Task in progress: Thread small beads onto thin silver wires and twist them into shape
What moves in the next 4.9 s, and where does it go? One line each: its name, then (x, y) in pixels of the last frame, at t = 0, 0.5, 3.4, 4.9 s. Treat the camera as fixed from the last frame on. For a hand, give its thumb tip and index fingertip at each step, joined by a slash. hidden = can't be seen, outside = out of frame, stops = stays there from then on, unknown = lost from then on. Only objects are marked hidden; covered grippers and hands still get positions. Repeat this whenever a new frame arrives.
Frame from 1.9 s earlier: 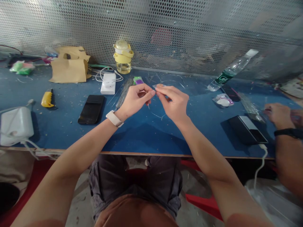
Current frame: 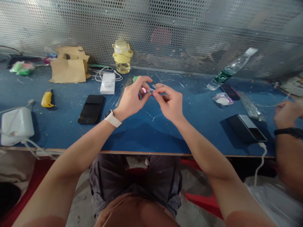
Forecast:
thin twisted silver wire: (154, 117) (154, 114) (158, 110) (151, 109)
left hand: (149, 95)/(152, 83) (151, 94)/(151, 87) (157, 100)/(166, 91) (149, 95)/(149, 98)
right hand: (153, 92)/(153, 95) (155, 92)/(153, 94) (159, 89)/(156, 91) unknown

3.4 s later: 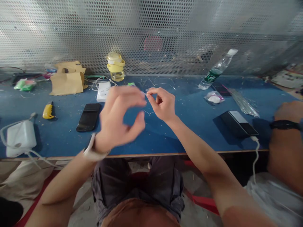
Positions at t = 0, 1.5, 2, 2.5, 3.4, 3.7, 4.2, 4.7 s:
thin twisted silver wire: (150, 113) (144, 113) (144, 112) (144, 112) (144, 118) (147, 115) (152, 119) (153, 119)
left hand: (143, 105)/(148, 97) (140, 100)/(141, 103) (140, 100)/(141, 103) (138, 99)/(139, 101) (138, 99)/(139, 99) (138, 99)/(139, 100) (141, 98)/(140, 103) (141, 98)/(140, 102)

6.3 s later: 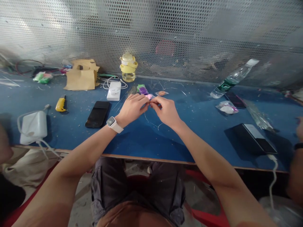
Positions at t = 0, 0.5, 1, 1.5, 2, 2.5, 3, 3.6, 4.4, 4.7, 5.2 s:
thin twisted silver wire: (158, 127) (154, 126) (152, 126) (144, 125) (153, 125) (156, 116) (156, 108) (152, 112) (154, 107) stops
left hand: (147, 103)/(147, 104) (151, 101)/(150, 102) (150, 101)/(150, 100) (146, 99)/(148, 100) (155, 100)/(150, 101) (155, 101)/(152, 103) (155, 100)/(152, 102) (154, 100)/(150, 101) (151, 103)/(151, 94) (147, 103)/(153, 95) (149, 101)/(148, 99)

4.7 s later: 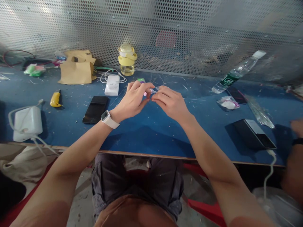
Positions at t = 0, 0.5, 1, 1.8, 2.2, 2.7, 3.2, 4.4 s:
thin twisted silver wire: (154, 102) (155, 104) (150, 116) (152, 110) (152, 115) (152, 119) (150, 121) (157, 107)
left hand: (148, 97)/(154, 89) (149, 96)/(149, 93) (150, 93)/(145, 102) (149, 91)/(149, 93) (151, 92)/(150, 96) (152, 94)/(151, 97) (152, 94)/(152, 97) (151, 97)/(150, 98)
right hand: (153, 99)/(151, 101) (153, 97)/(151, 98) (153, 92)/(153, 94) (151, 94)/(152, 95) (152, 95)/(153, 96) (154, 94)/(154, 96) (154, 94)/(154, 96) (153, 98)/(150, 99)

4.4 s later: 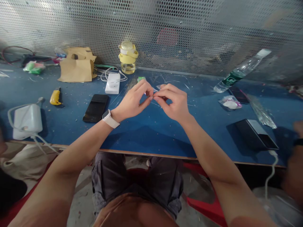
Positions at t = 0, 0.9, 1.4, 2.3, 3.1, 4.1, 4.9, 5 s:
thin twisted silver wire: (159, 106) (160, 108) (158, 111) (156, 117) (157, 114) (157, 111) (156, 115) (155, 114)
right hand: (154, 96)/(152, 98) (153, 97)/(153, 100) (152, 96)/(152, 99) (152, 96)/(152, 99) (152, 95)/(152, 97) (154, 95)/(152, 97) (154, 94)/(154, 88) (154, 95)/(154, 88)

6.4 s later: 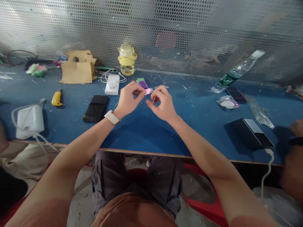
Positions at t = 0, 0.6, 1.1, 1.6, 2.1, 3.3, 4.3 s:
thin twisted silver wire: (154, 88) (147, 85) (156, 80) (157, 92) (152, 89) (153, 92) (154, 104)
left hand: (145, 91)/(144, 95) (151, 97)/(153, 95) (146, 98)/(149, 100) (142, 96)/(144, 99) (141, 94)/(143, 97) (147, 95)/(150, 94) (150, 92)/(149, 96)
right hand: (147, 101)/(152, 101) (154, 91)/(153, 100) (161, 83)/(167, 97) (162, 85)/(173, 98) (161, 83)/(169, 98) (155, 87)/(160, 98) (153, 96)/(153, 94)

